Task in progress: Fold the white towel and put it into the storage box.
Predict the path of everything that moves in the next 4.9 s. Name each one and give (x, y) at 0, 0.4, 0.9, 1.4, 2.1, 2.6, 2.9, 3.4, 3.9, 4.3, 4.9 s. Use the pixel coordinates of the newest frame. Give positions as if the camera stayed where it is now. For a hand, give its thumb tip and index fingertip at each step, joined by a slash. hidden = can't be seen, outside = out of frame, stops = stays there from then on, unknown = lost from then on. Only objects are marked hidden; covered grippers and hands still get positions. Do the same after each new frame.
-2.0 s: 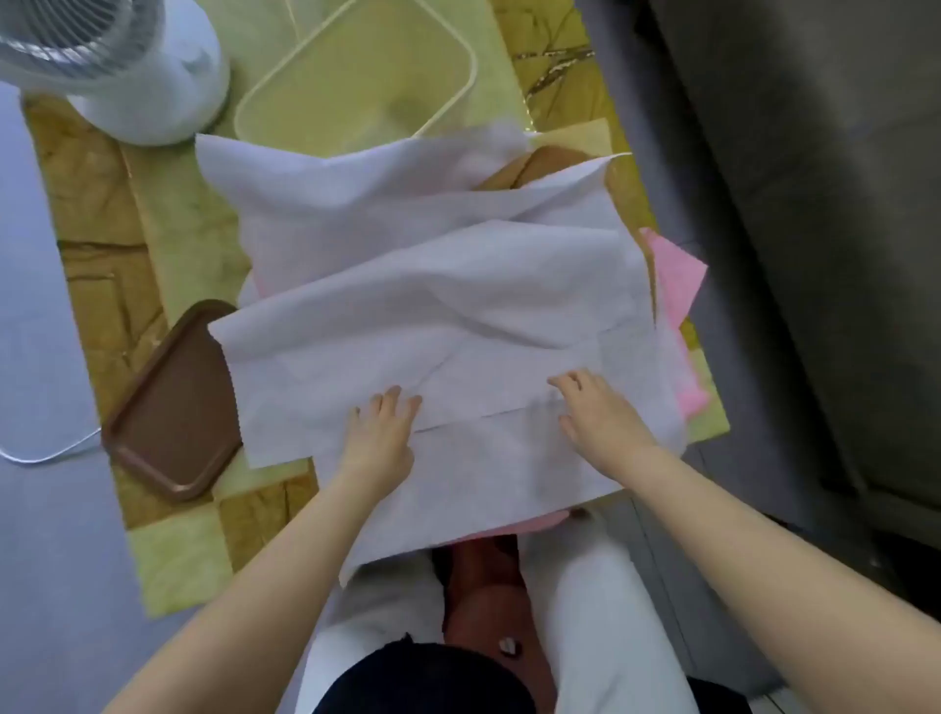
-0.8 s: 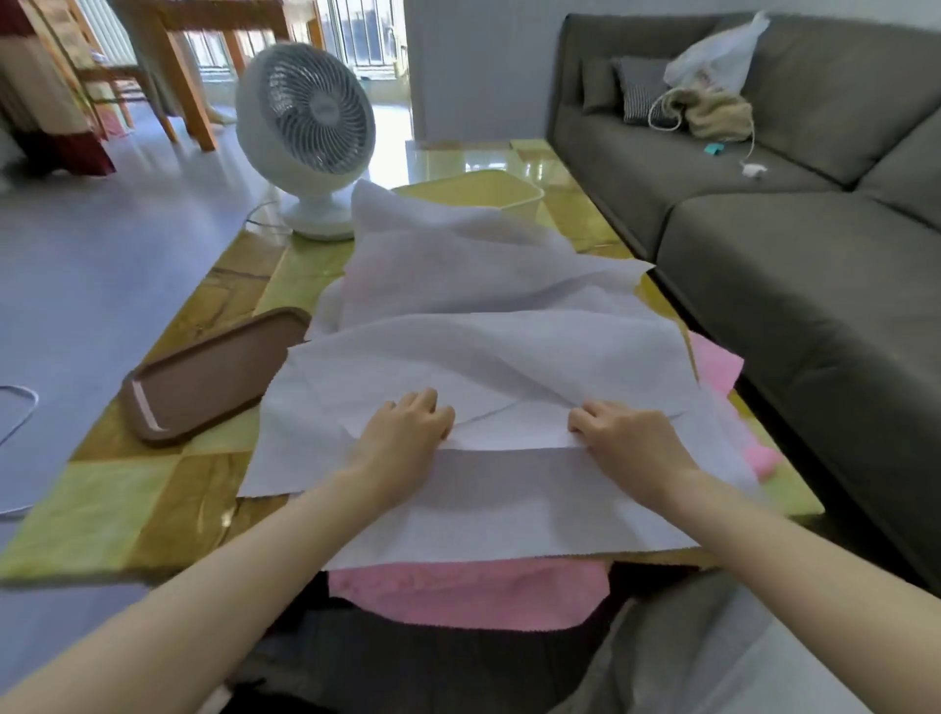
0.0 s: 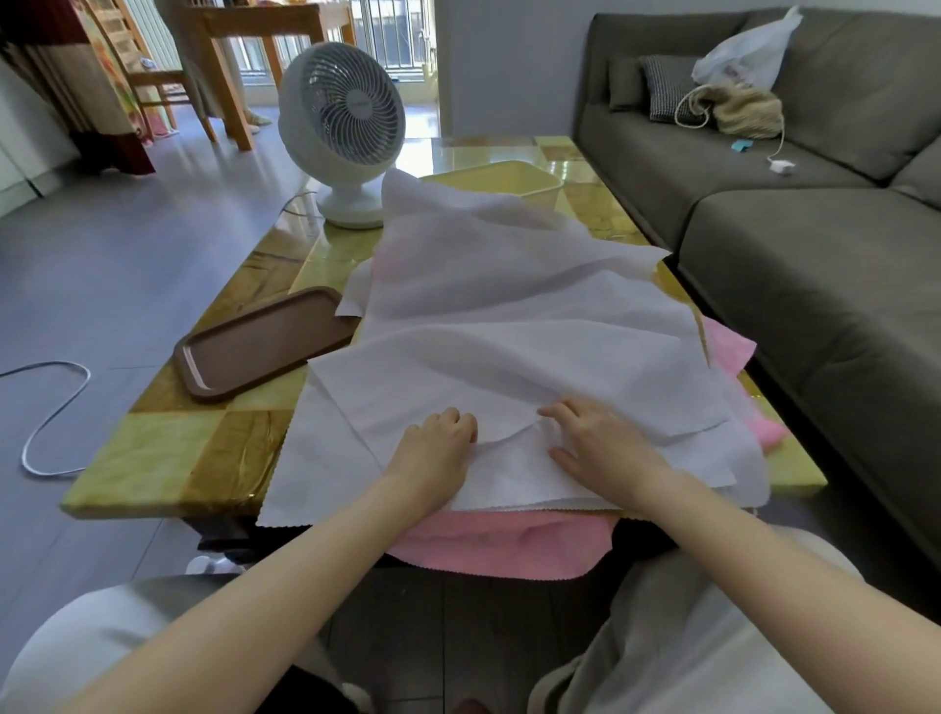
white towel: (500, 412) (492, 390) (491, 418) (472, 429) (489, 427) (493, 432) (479, 434) (490, 435) (489, 438) (490, 434) (497, 432)
left hand: (456, 438)/(469, 428) (382, 376)/(390, 388) (330, 452)/(344, 459) (311, 489)/(330, 486) (531, 501)/(518, 483) (518, 383)/(519, 364) (521, 382)/(523, 348) (523, 381)/(524, 345) (523, 382)/(524, 357) (495, 345)/(496, 325) (479, 357)/(476, 343)
right hand: (550, 439)/(537, 398) (566, 376)/(565, 374) (605, 492)/(584, 479) (588, 501)/(577, 487) (737, 490)/(716, 482) (690, 373)/(669, 365) (667, 358)/(668, 348) (664, 328)/(669, 375) (636, 331)/(633, 325) (637, 326)/(635, 326) (568, 355)/(572, 332)

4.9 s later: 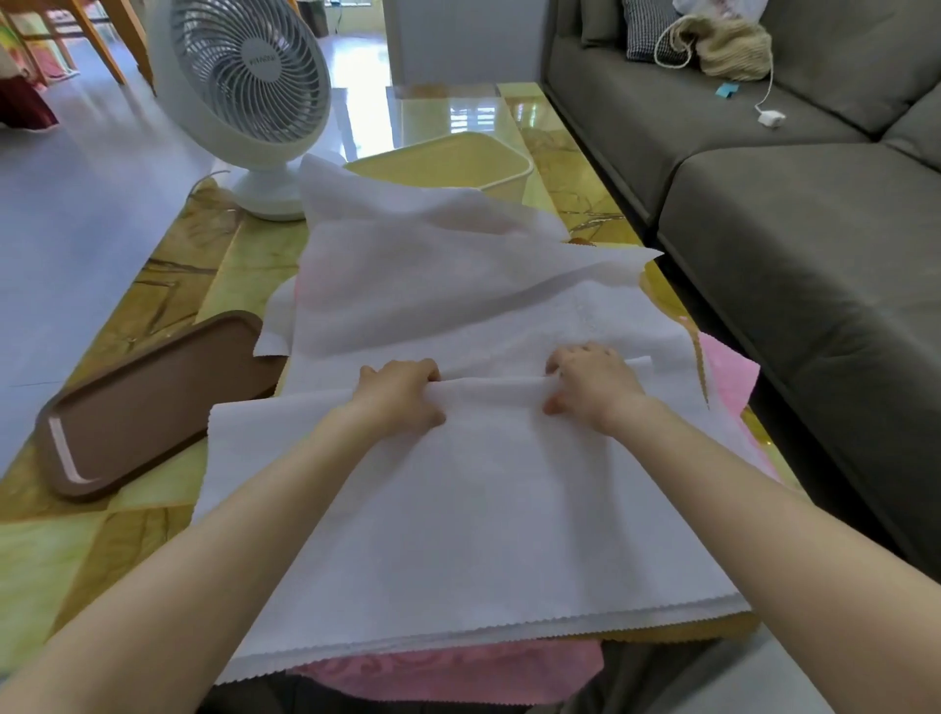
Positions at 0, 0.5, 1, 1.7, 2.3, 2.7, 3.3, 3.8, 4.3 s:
white towel: (463, 501) (455, 478) (460, 494) (461, 508) (478, 503) (474, 507) (510, 531) (534, 515) (534, 499)
left hand: (438, 408)/(433, 386) (386, 416)/(408, 407) (392, 512)/(424, 493) (394, 545)/(391, 510) (258, 538)/(198, 501) (232, 566)/(190, 598) (353, 497)/(326, 468) (404, 531)/(410, 551) (382, 451)/(383, 455)
right hand: (545, 399)/(549, 365) (630, 413)/(604, 406) (652, 507)/(631, 502) (529, 530)/(501, 486) (345, 538)/(348, 484) (339, 545)/(348, 485) (386, 477)/(367, 485) (421, 514)/(423, 526) (449, 537)/(456, 550)

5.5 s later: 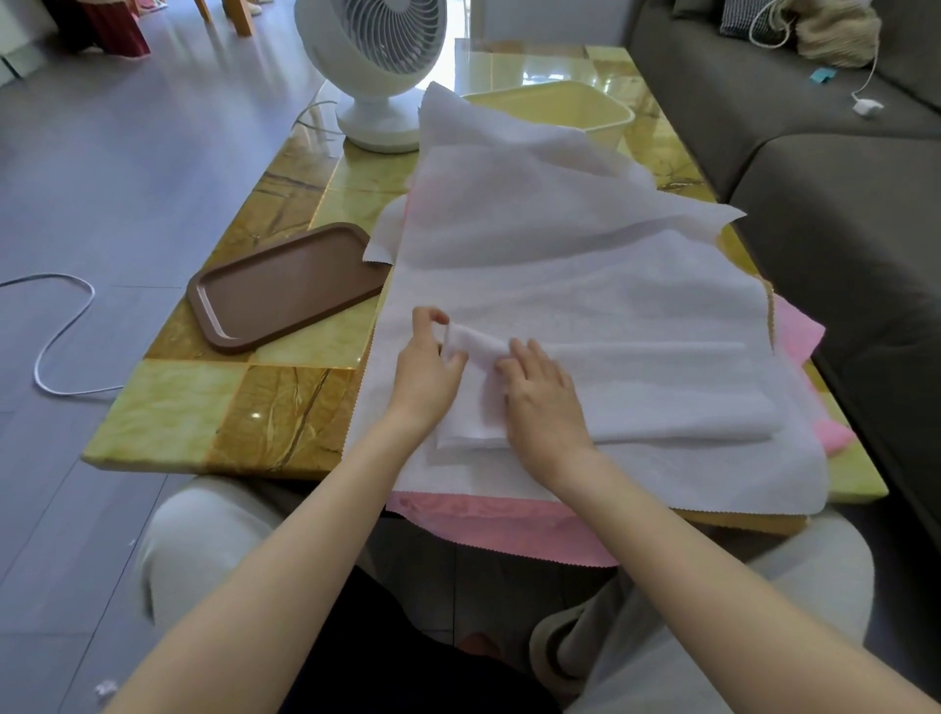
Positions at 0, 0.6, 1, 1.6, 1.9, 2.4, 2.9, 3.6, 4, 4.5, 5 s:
white towel: (610, 392) (539, 390) (518, 391) (522, 393) (521, 389) (481, 383) (472, 387) (475, 391) (464, 389) (498, 374) (521, 360)
left hand: (455, 346)/(445, 320) (386, 366)/(412, 326) (569, 402)/(567, 361) (570, 399)/(568, 359) (567, 397)/(566, 364) (536, 303)/(519, 348) (477, 350)/(471, 346) (466, 351)/(456, 304) (385, 381)/(356, 349) (434, 302)/(430, 304) (536, 388)/(548, 373)
right hand: (520, 388)/(504, 353) (482, 399)/(482, 360) (615, 392)/(640, 344) (641, 400)/(695, 372) (651, 368)/(691, 338) (562, 411)/(535, 362) (570, 461)/(546, 393) (500, 399)/(508, 360) (484, 402)/(473, 351) (477, 378)/(465, 358) (552, 364)/(560, 387)

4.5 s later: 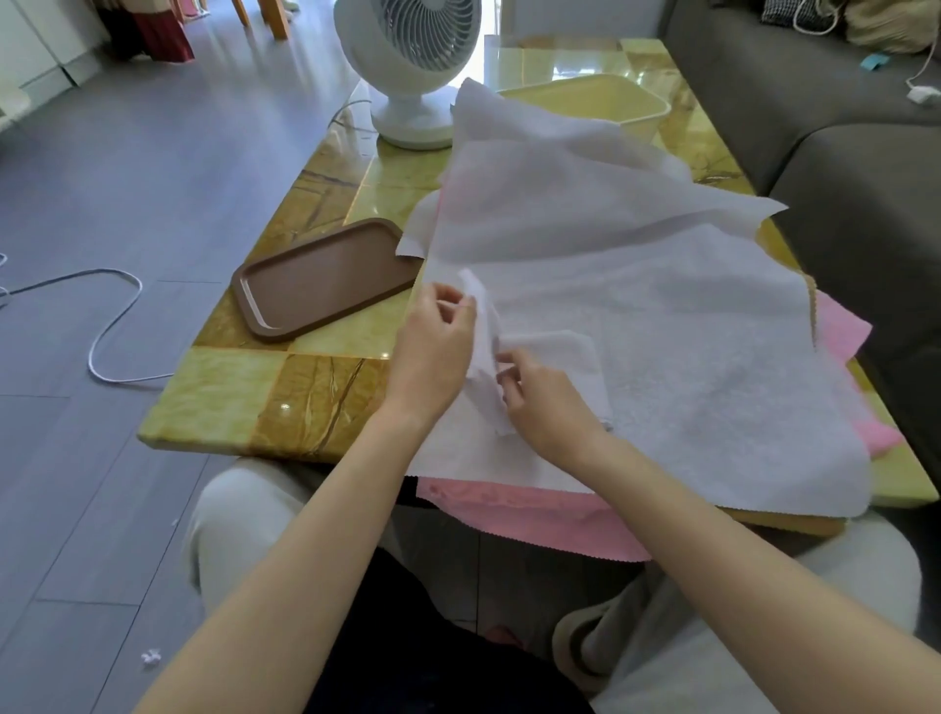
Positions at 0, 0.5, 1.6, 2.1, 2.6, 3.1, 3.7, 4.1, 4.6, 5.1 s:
white towel: (529, 365) (551, 353) (662, 169) (642, 171) (639, 180) (642, 189) (594, 185) (482, 277) (445, 293) (348, 191)
pale yellow plastic storage box: (593, 103) (593, 103) (593, 103) (593, 103) (593, 103) (586, 106) (524, 76) (381, 204) (309, 282) (288, 292)
white cloth: (556, 128) (556, 128) (556, 128) (530, 123) (524, 141) (564, 189) stops
left hand: (468, 293)/(464, 295) (566, 380)/(578, 366) (566, 172)/(581, 154) (571, 133)/(584, 127) (582, 143)/(586, 134) (573, 140)/(588, 114) (498, 112)/(519, 79) (415, 248)/(416, 222) (409, 293)/(387, 291) (375, 388)/(361, 347)
right hand: (508, 369)/(496, 350) (583, 357)/(590, 380) (690, 153)/(701, 160) (671, 150)/(679, 155) (664, 162)/(672, 167) (666, 175)/(673, 182) (621, 168)/(630, 173) (505, 259)/(509, 262) (468, 273)/(479, 280) (350, 151)/(365, 150)

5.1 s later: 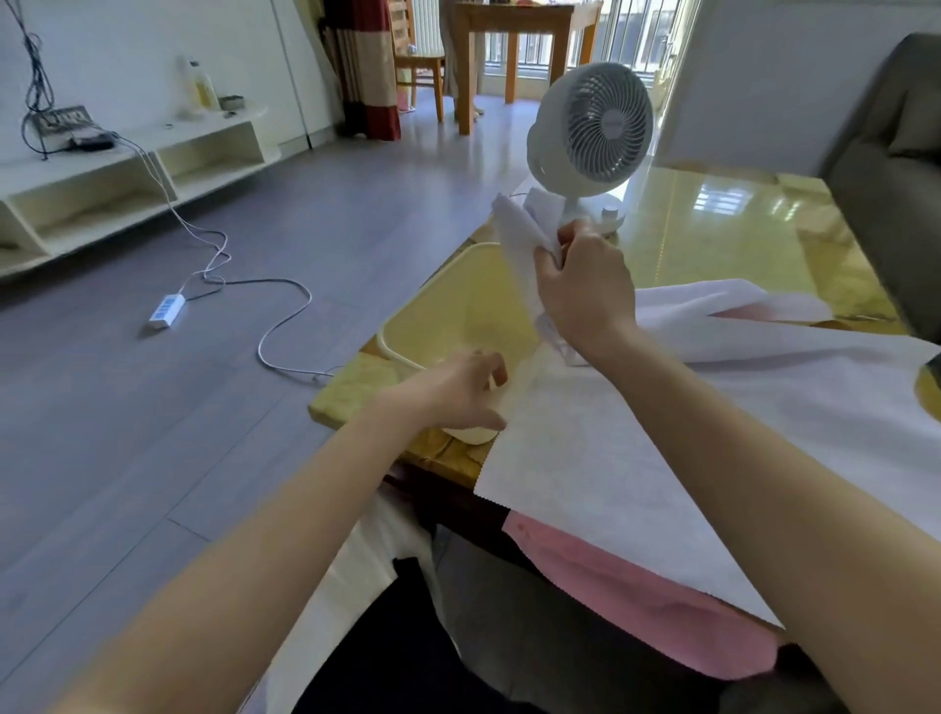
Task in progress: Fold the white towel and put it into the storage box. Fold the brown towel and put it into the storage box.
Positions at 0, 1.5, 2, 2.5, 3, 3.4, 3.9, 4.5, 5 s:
white towel: (532, 265) (457, 309) (457, 309) (463, 315) (475, 335) stops
white towel: (713, 442) (713, 442) (713, 442) (713, 442) (713, 442) (713, 442) (713, 442) (713, 442) (747, 438)
pale yellow plastic storage box: (463, 327) (468, 299) (468, 299) (471, 306) stops
left hand: (504, 418)/(500, 383) (535, 401)/(552, 373) (434, 317)/(433, 307) (405, 317)/(412, 310) (415, 312)/(420, 300) (492, 344)/(506, 330) (613, 514)/(611, 482) (613, 470)/(611, 473) (631, 450)/(630, 457)
right hand: (546, 239)/(554, 240) (617, 429)/(609, 410) (486, 288)/(483, 274) (489, 302)/(485, 302) (505, 354)/(509, 367) (535, 303)/(526, 299) (604, 531)/(622, 509) (727, 531)/(724, 534) (707, 548)/(710, 526)

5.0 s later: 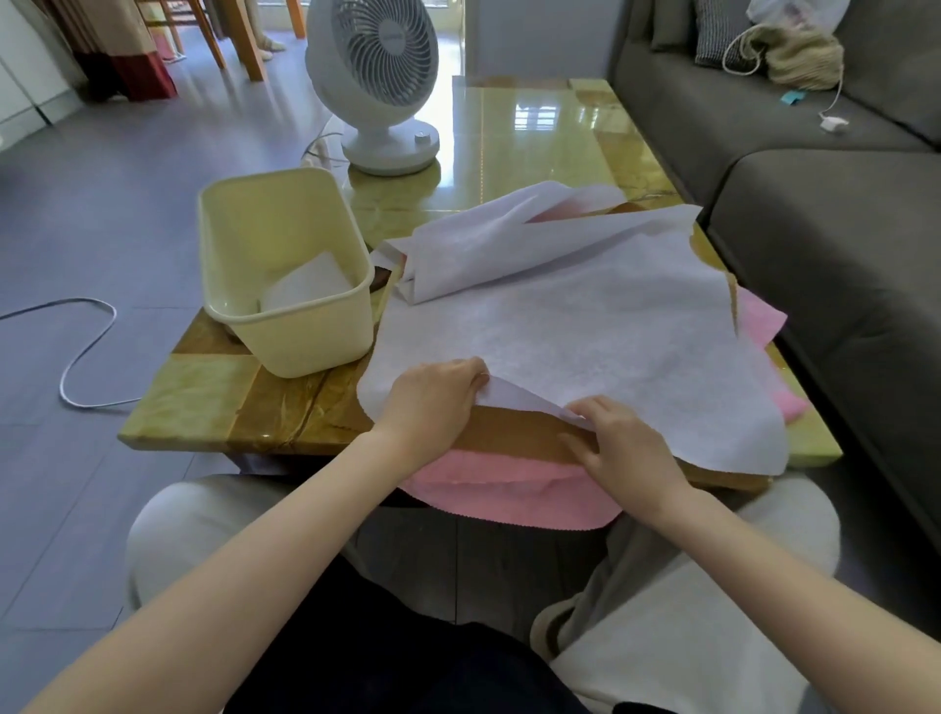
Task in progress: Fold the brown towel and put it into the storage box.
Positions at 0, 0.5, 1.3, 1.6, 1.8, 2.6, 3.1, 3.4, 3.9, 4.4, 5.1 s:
white towel: (581, 324) (568, 378) (558, 342) (560, 345) (553, 343) (569, 356) (569, 395) (568, 381) (561, 382) (560, 385) (565, 379)
left hand: (476, 365)/(479, 371) (493, 440)/(497, 452) (527, 330)/(516, 302) (538, 399)/(543, 382) (547, 398)/(546, 396) (569, 392)/(543, 404) (503, 359)/(499, 348) (490, 289)/(483, 292) (473, 270)/(474, 275) (479, 275)/(486, 269) (548, 296)/(560, 286)
right hand: (560, 428)/(560, 408) (642, 441)/(644, 444) (571, 333)/(588, 304) (622, 403)/(618, 378) (660, 375)/(638, 375) (628, 423)/(633, 403) (661, 369)/(669, 364) (660, 291)/(665, 297) (650, 269)/(644, 273) (645, 279)/(641, 268) (724, 273)/(724, 264)

